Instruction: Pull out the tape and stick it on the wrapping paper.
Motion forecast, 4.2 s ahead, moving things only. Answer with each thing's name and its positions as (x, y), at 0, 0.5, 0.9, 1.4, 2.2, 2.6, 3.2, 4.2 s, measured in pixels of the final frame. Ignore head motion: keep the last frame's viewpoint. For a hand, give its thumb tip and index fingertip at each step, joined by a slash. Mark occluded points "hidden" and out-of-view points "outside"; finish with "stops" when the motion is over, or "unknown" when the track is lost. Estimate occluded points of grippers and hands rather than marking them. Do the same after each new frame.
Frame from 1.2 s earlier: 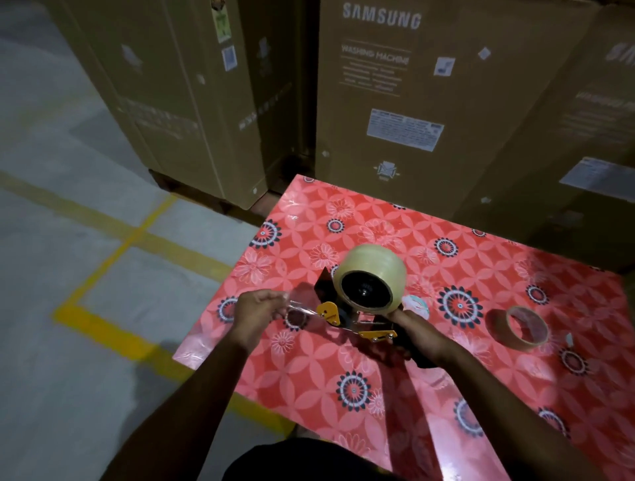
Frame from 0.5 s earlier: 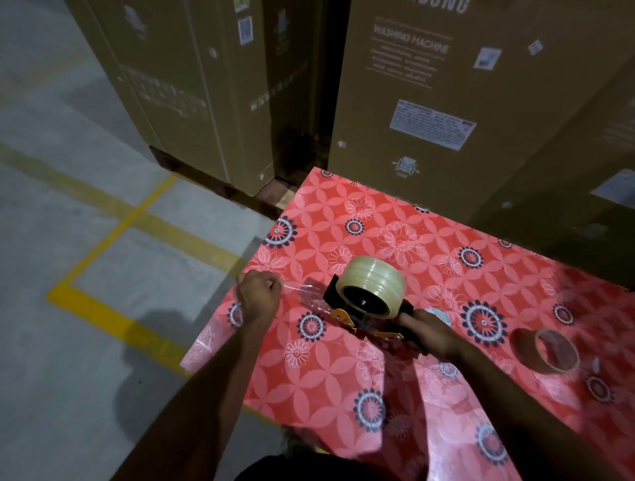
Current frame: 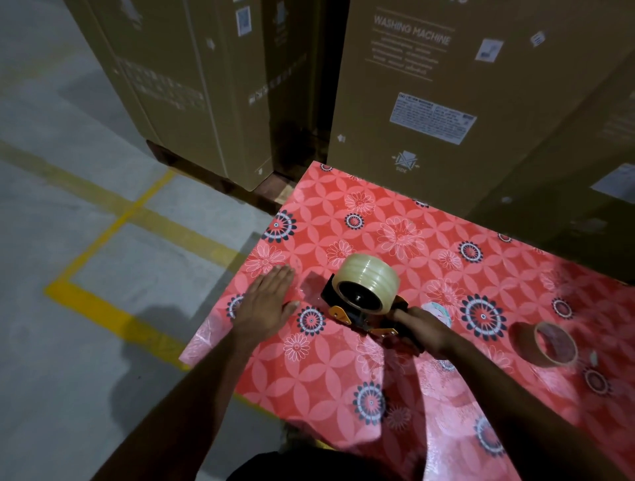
tape dispenser with clear tape roll: (363, 301) (391, 306) (406, 318) (427, 326) (471, 347) (484, 353) (479, 315) (478, 324)
strip of clear tape: (301, 294) (315, 299) (322, 301) (321, 300) (346, 315) (352, 320) (349, 312) (349, 312)
left hand: (297, 297)/(290, 269) (307, 304)/(294, 274) (334, 324)/(324, 289) (352, 331)/(344, 299) (410, 367)/(393, 327) (437, 397)/(418, 348) (398, 384)/(374, 319) (403, 384)/(374, 317)
right hand: (388, 314)/(394, 341) (410, 319)/(412, 344) (430, 332)/(432, 356) (453, 341)/(443, 363) (503, 365)/(500, 392) (518, 366)/(521, 394) (500, 338)/(521, 303) (472, 327)/(449, 347)

